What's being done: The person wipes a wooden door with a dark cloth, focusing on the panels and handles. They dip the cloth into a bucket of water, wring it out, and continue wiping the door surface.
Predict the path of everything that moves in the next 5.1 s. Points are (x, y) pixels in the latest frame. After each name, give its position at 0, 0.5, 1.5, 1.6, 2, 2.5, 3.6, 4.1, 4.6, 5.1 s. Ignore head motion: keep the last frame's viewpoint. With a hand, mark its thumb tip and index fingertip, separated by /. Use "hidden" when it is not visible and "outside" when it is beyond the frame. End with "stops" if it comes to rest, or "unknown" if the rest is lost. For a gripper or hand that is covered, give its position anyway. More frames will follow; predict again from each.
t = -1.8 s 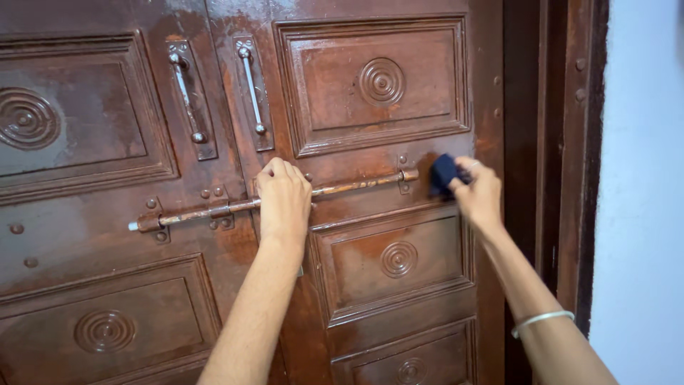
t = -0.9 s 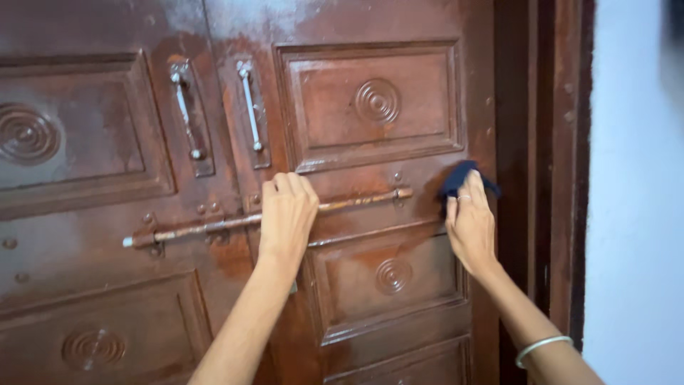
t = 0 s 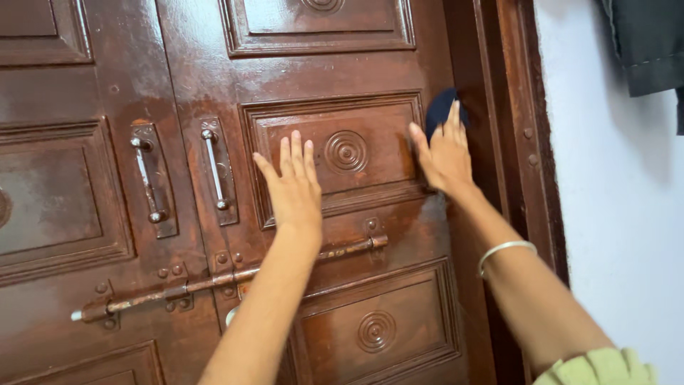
dark navy cloth: (441, 112) (445, 108) (368, 58) (420, 62) (337, 62) (229, 70) (189, 55) (140, 43) (66, 76) outside
left hand: (303, 203)/(307, 139) (333, 203)/(311, 145) (274, 142)/(213, 64) (275, 142)/(213, 64) (268, 143)/(215, 72) (215, 102)/(215, 90) (178, 55)/(180, 45) (190, 78)/(190, 28) (125, 123)/(114, 62) outside
right hand: (416, 127)/(446, 116) (410, 119)/(440, 120) (345, 85)/(372, 47) (385, 74)/(414, 70) (273, 87)/(324, 75) (212, 89)/(226, 87) (214, 86)/(214, 72) (201, 86)/(209, 77) (119, 120)/(128, 113) (130, 112)/(139, 114)

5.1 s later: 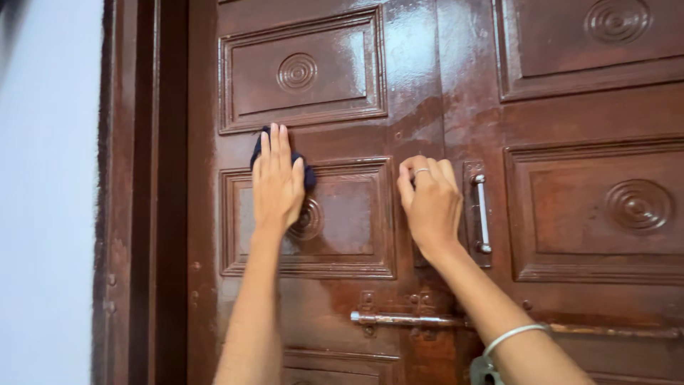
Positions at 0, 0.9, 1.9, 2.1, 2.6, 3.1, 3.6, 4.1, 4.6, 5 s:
dark navy cloth: (282, 163) (242, 166) (194, 289) (200, 309) outside outside outside hidden hidden hidden
left hand: (299, 161)/(279, 127) (261, 168)/(241, 133) (209, 283)/(187, 256) (201, 313)/(190, 285) outside/(185, 377) outside outside unknown
right hand: (403, 169)/(408, 171) (401, 170)/(408, 170) (324, 285)/(324, 281) (329, 321)/(324, 300) outside/(365, 356) outside outside unknown

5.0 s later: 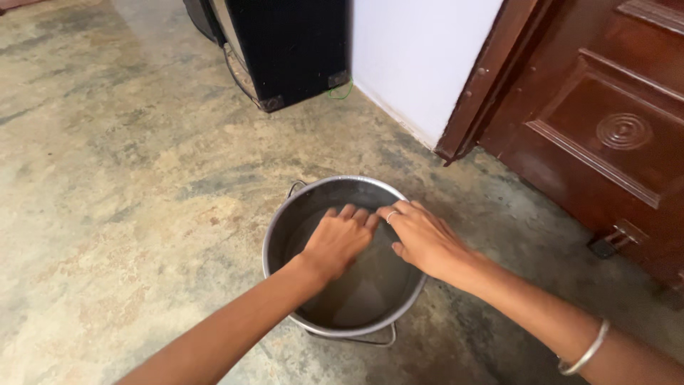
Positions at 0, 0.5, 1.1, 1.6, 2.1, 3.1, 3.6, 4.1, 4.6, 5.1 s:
dark navy cloth: (369, 210) (345, 219) (320, 228) (356, 239) (356, 238) (351, 250) (343, 237) (346, 244) (352, 217) (360, 229)
left hand: (343, 253)/(366, 220) (365, 233)/(366, 232) (327, 204)/(340, 191) (349, 216)/(366, 202) (346, 211)/(350, 218) (340, 253)/(339, 256) (320, 240)/(317, 239) (341, 267)/(333, 236) (335, 232)/(335, 213) (340, 231)/(346, 213)
right hand: (394, 247)/(381, 210) (395, 243)/(384, 208) (363, 220)/(358, 217) (363, 220)/(377, 218) (363, 227)/(374, 219) (361, 266)/(360, 262) (360, 241)/(363, 245) (355, 232)/(345, 231) (390, 209)/(374, 214) (367, 248)/(362, 225)

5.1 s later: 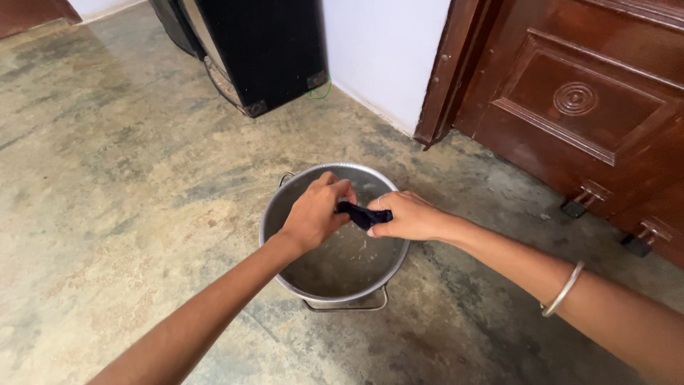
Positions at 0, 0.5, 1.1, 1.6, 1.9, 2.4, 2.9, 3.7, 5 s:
dark navy cloth: (363, 215) (368, 212) (363, 206) (380, 202) (373, 211) (362, 215) (356, 208) (387, 190) (352, 199)
left hand: (345, 219)/(349, 201) (367, 228)/(357, 209) (349, 203)/(342, 193) (344, 210)/(365, 180) (356, 214)/(373, 186) (347, 203)/(339, 204) (367, 224)/(359, 217) (339, 224)/(374, 180) (360, 212)/(354, 206)
right hand: (372, 233)/(365, 211) (374, 207)/(370, 204) (367, 211)/(354, 201) (383, 209)/(372, 212) (381, 217)/(370, 224) (372, 217)/(372, 227) (367, 210)/(374, 203) (389, 189)/(402, 207) (363, 193)/(366, 186)

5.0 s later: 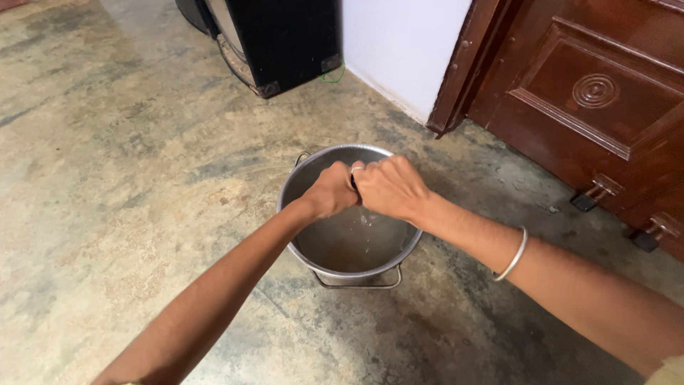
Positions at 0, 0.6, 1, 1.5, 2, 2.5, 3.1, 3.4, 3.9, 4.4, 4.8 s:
dark navy cloth: (354, 184) (350, 195) (353, 198) (374, 199) (384, 195) (378, 174) (379, 196) (381, 198) (369, 191) (351, 197) (353, 197)
left hand: (362, 197)/(356, 191) (344, 212)/(336, 195) (354, 216)/(330, 206) (362, 220)/(357, 203) (365, 198)/(375, 173) (360, 170)/(365, 170) (362, 184)/(369, 169) (374, 204)/(356, 189) (359, 198)/(351, 198) (360, 207)/(353, 205) (370, 213)/(368, 213)
right hand: (365, 177)/(368, 171) (366, 192)/(356, 193) (380, 172)/(373, 183) (367, 189)/(364, 203) (375, 197)/(379, 206) (375, 179)/(365, 189) (391, 216)/(378, 213) (390, 209)/(386, 215) (386, 195)/(380, 178) (363, 189)/(371, 185) (363, 193)/(372, 188)

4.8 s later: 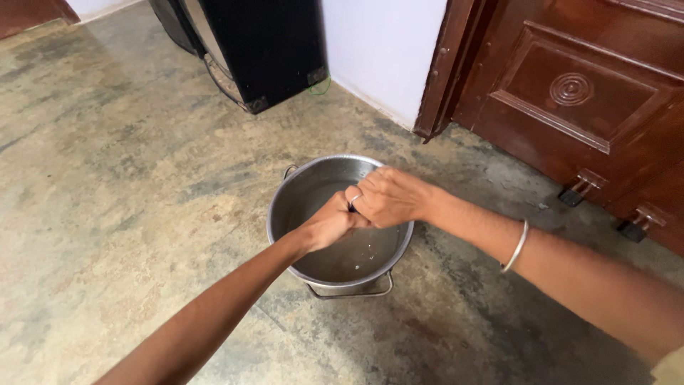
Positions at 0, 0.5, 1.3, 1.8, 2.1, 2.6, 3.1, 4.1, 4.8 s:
dark navy cloth: (351, 206) (386, 169) (435, 147) hidden hidden hidden hidden hidden hidden
left hand: (368, 222)/(367, 222) (337, 193)/(342, 184) (396, 162)/(397, 143) unknown
right hand: (361, 202)/(369, 197) (391, 180)/(393, 171) (450, 154)/(442, 125) unknown

